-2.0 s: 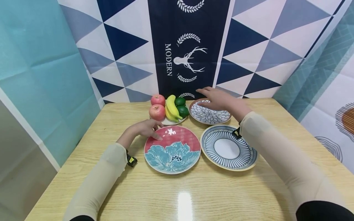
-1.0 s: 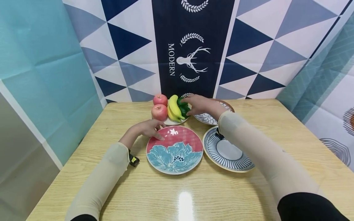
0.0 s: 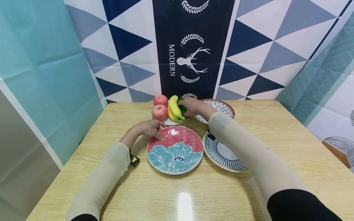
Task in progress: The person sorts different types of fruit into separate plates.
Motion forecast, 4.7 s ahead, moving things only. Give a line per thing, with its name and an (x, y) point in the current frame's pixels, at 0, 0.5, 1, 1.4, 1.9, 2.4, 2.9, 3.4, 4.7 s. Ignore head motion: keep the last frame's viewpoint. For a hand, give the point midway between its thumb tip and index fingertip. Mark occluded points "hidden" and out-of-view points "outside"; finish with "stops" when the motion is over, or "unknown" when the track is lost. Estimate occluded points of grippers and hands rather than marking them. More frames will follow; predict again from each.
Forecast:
green avocado: (183, 110) (183, 110) (182, 111) (182, 110) (182, 109) (184, 107) (184, 105) (184, 106) (171, 132)
right hand: (186, 110) (186, 111) (186, 111) (186, 111) (186, 110) (188, 109) (188, 107) (187, 108) (172, 135)

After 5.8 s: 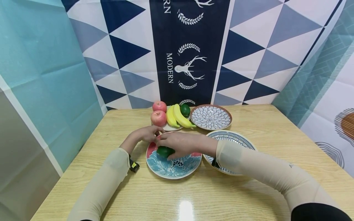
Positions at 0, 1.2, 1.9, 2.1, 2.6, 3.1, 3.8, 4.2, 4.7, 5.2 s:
right hand: (168, 154) (167, 157) (166, 153) (166, 149) (171, 135) (177, 122) (183, 111) (184, 106) (187, 106) (187, 108)

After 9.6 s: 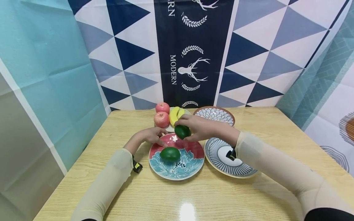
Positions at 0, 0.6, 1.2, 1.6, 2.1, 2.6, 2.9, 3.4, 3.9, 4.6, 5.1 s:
green avocado: (183, 131) (184, 145) (188, 159) (189, 163) (189, 164) (189, 160) stops
right hand: (186, 134) (188, 147) (192, 163) (194, 167) (194, 168) (193, 166) (193, 160) (199, 145) (208, 138) (221, 131) (233, 129)

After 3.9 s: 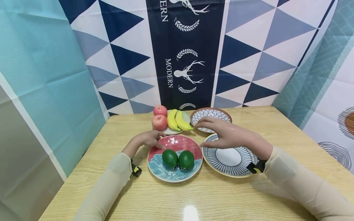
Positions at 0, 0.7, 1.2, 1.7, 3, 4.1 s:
right hand: (203, 138) (216, 131) (228, 129) (237, 130) (239, 138) (240, 138)

